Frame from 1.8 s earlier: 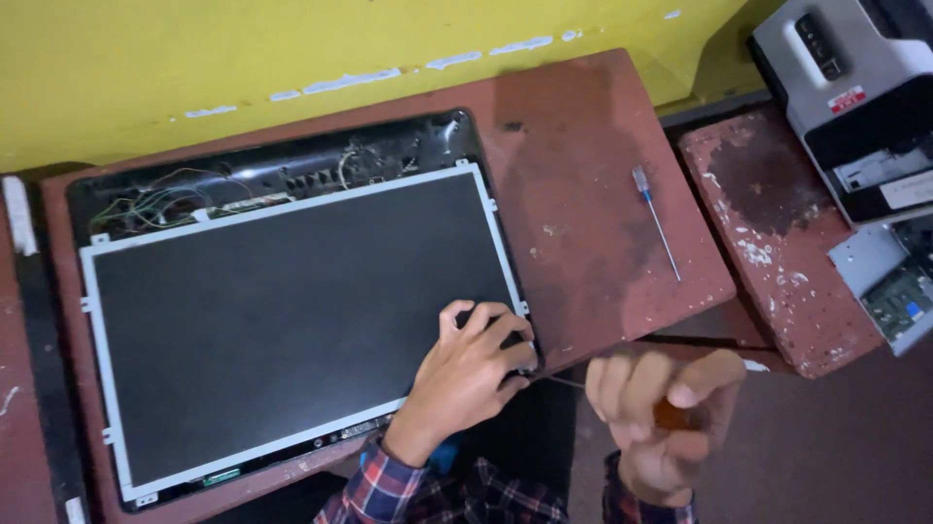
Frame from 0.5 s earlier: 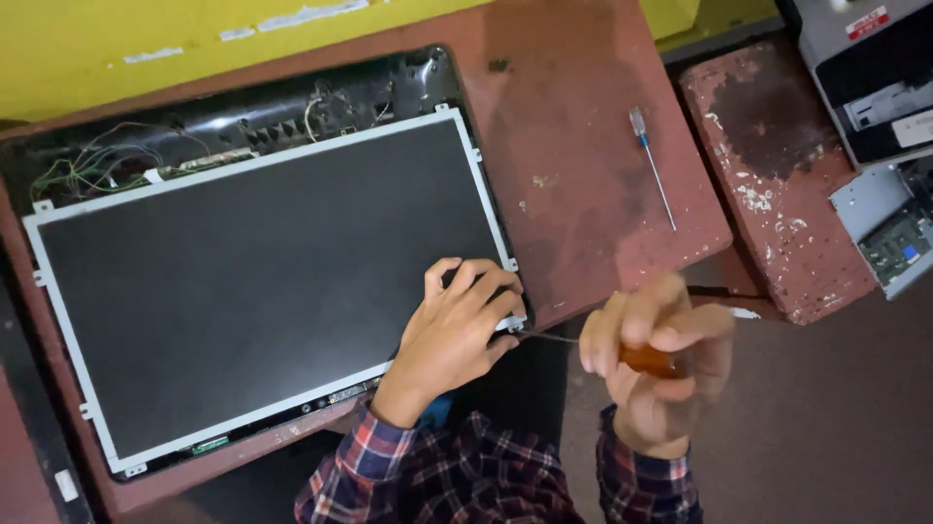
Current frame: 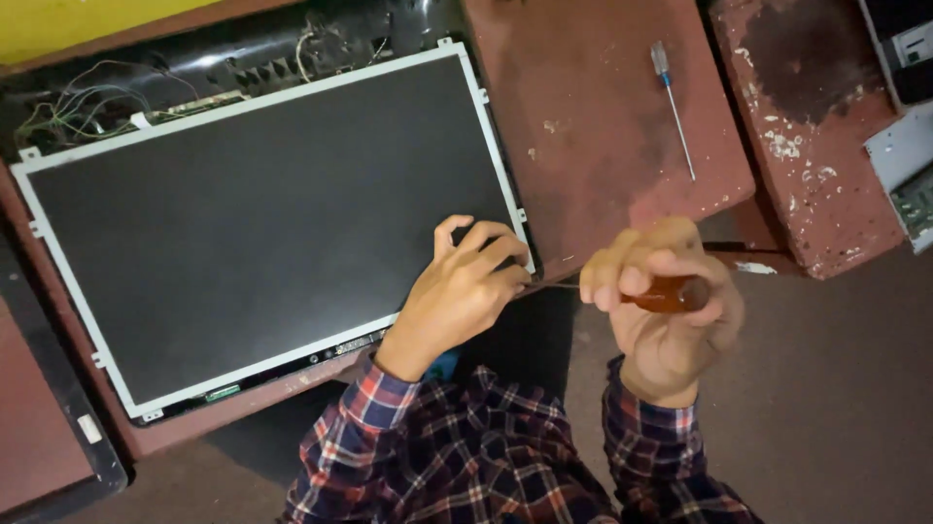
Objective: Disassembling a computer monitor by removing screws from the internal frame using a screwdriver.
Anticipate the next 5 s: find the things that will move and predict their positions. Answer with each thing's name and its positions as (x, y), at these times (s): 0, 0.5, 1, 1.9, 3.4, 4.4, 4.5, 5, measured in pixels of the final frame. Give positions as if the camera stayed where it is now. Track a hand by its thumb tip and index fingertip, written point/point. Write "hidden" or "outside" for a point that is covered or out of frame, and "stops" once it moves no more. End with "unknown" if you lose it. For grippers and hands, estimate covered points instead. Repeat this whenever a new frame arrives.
orange-handled screwdriver: (624, 293) (601, 309) (607, 311) (662, 305) (655, 213) (652, 205) (650, 203) (660, 178)
left hand: (523, 276)/(516, 287) (523, 283)/(521, 284) (523, 276)/(517, 282) (527, 270)/(517, 278) (494, 12)/(507, 13) (437, 95)/(457, 85) (444, 147)/(459, 122) (505, 299)/(495, 202)
right hand: (697, 310)/(654, 265) (668, 345)/(624, 316) (666, 351)/(625, 317) (798, 376)/(711, 343) (721, 182)/(706, 170) (727, 174)/(710, 160) (739, 178)/(724, 159) (693, 167)/(757, 128)

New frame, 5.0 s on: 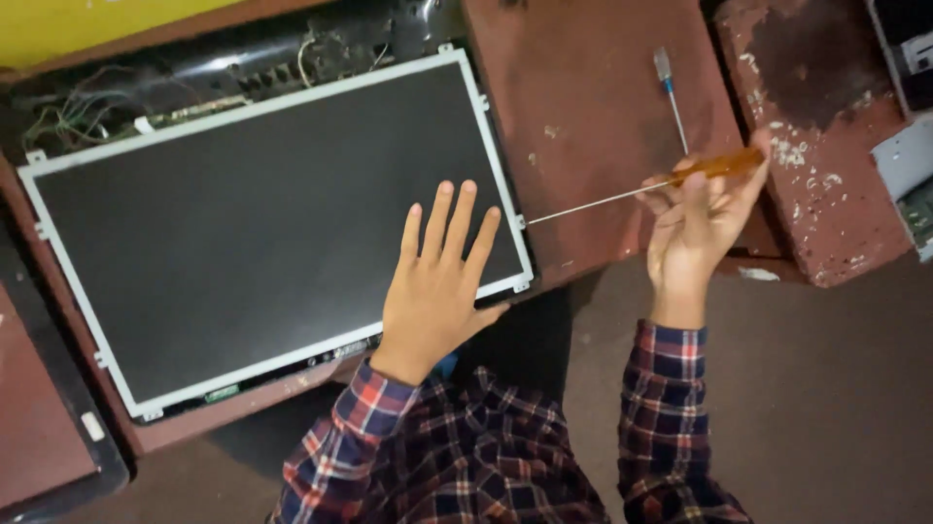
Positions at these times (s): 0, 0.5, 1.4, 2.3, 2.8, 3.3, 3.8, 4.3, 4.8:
orange-handled screwdriver: (663, 183) (654, 158) (648, 153) (633, 153) (596, 214) (590, 241) (587, 253) (601, 266) (589, 250)
left hand: (505, 304)/(496, 208) (495, 319)/(498, 223) stops
right hand: (697, 173)/(763, 134) (669, 132)/(799, 61) (660, 128)/(792, 45) (641, 138)/(756, 29) (597, 235)/(680, 138) (672, 280)/(635, 244) (647, 295)/(607, 272) (603, 278)/(636, 265) (694, 271)/(640, 276)

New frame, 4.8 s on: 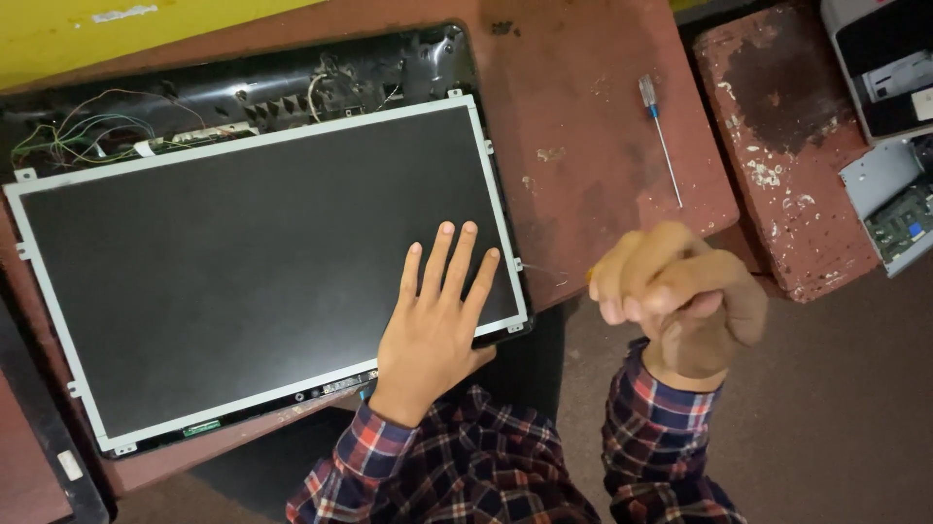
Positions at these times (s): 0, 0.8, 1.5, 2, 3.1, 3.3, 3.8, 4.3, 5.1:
orange-handled screwdriver: (595, 279) (623, 277) (643, 290) (639, 275) (606, 290) (617, 276) (606, 276) (618, 277) (613, 270)
right hand: (697, 299)/(647, 305) (712, 263)/(671, 274) (708, 324)/(690, 276) (707, 272)/(661, 255) (676, 314)/(641, 281) (703, 270)/(626, 264) (684, 282)/(631, 265) (667, 303)/(658, 255) (694, 267)/(619, 247)

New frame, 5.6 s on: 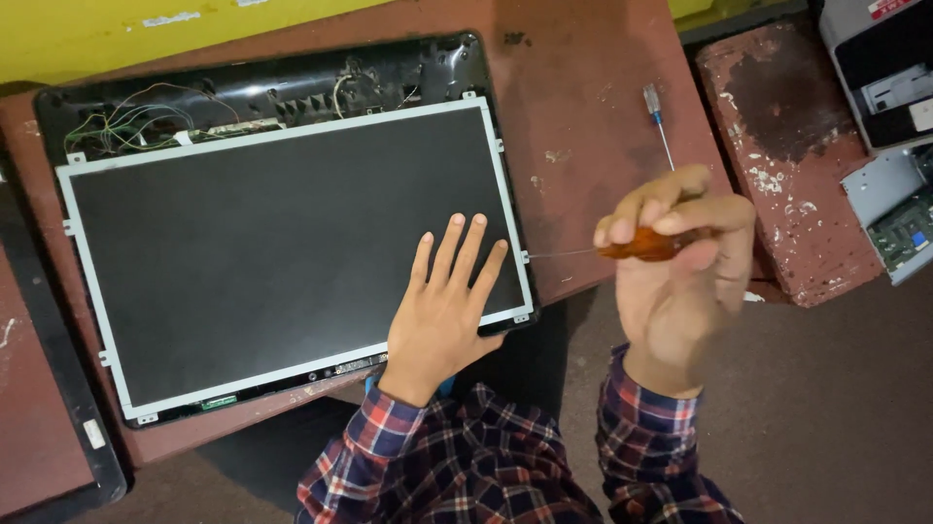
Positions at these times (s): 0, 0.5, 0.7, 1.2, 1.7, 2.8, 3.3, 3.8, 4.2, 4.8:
orange-handled screwdriver: (609, 249) (611, 260) (612, 248) (591, 254) (604, 264) (631, 280) (650, 263) (636, 259) (662, 251) (655, 240)
left hand: (504, 334)/(503, 243) (501, 334)/(502, 243) (503, 332)/(502, 243) (504, 331)/(502, 244) (504, 331)/(501, 243) (528, 317)/(499, 240) (511, 275)/(500, 244) (509, 250)/(522, 256) (506, 249)/(524, 253) (515, 247)/(525, 252)
right hand: (700, 245)/(666, 228) (664, 277)/(659, 243) (696, 247)/(644, 212) (665, 260)/(633, 240) (648, 286)/(651, 251) (730, 331)/(670, 272) (735, 265)/(669, 239) (691, 287)/(638, 267) (723, 278)/(693, 248) (695, 262)/(692, 231)

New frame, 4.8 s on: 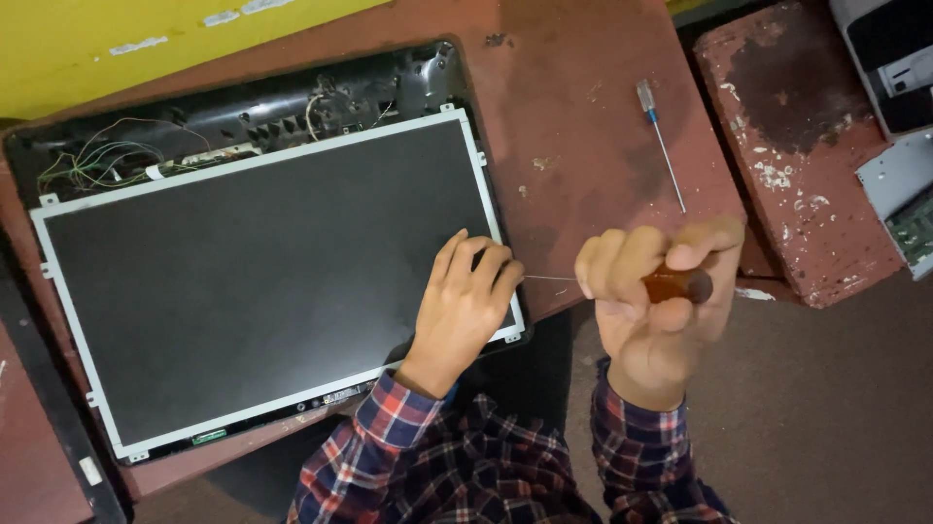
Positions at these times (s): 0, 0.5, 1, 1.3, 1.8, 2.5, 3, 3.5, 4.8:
orange-handled screwdriver: (630, 284) (636, 276) (664, 250) (665, 236) (648, 238) (640, 235) (637, 236) (637, 235) (638, 227)
opened computer monitor: (268, 258) (268, 258) (268, 258) (268, 258) (268, 258) (268, 258) (268, 258) (268, 258) (259, 289)
small screw: hidden (518, 276) (509, 268) (506, 270) (485, 207) hidden hidden hidden hidden
left hand: (502, 264)/(512, 269) (513, 263)/(510, 267) (511, 266)/(500, 263) (508, 266)/(498, 267) (472, 206)/(481, 206) (491, 34)/(505, 41) (485, 47)/(503, 38) (483, 25)/(520, 11) (400, 124)/(344, 80)
right hand: (672, 313)/(671, 271) (715, 297)/(641, 234) (732, 238)/(731, 212) (724, 239)/(704, 226) (698, 254)/(710, 250) (681, 247)/(696, 246) (678, 248)/(695, 245) (681, 245)/(692, 245) (690, 238)/(704, 231)

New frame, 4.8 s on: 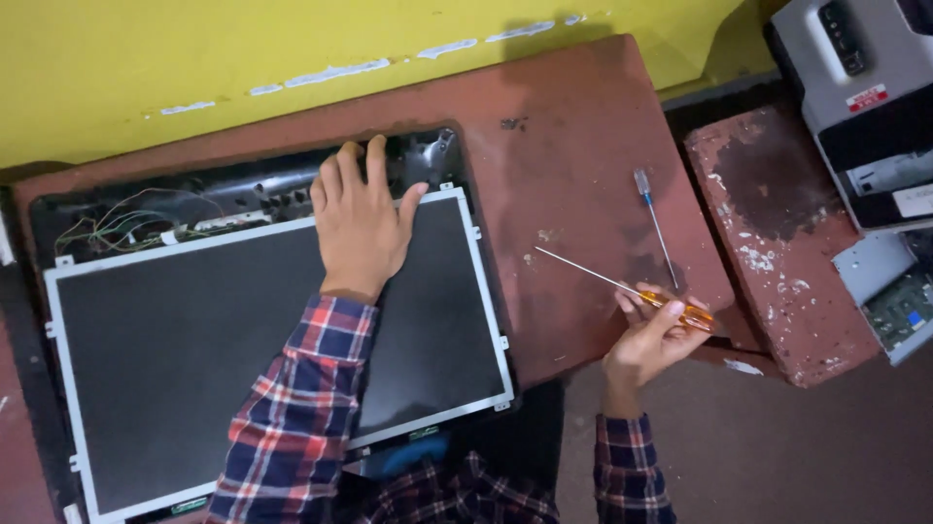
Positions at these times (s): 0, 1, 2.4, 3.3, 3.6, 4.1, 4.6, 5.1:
orange-handled screwdriver: (636, 293) (512, 120) (490, 123) (494, 128) (484, 128) (481, 133) stops
opened computer monitor: (274, 332) (254, 335) stops
left hand: (422, 187)/(375, 145) (386, 187)/(363, 159) (388, 183)/(353, 143) stops
right hand: (684, 306)/(697, 300) (509, 87)/(525, 56) (487, 104)/(492, 67) (489, 110)/(498, 68) (483, 115)/(492, 72) (480, 123)/(486, 80) (482, 125)/(487, 76) (477, 131)/(480, 96)

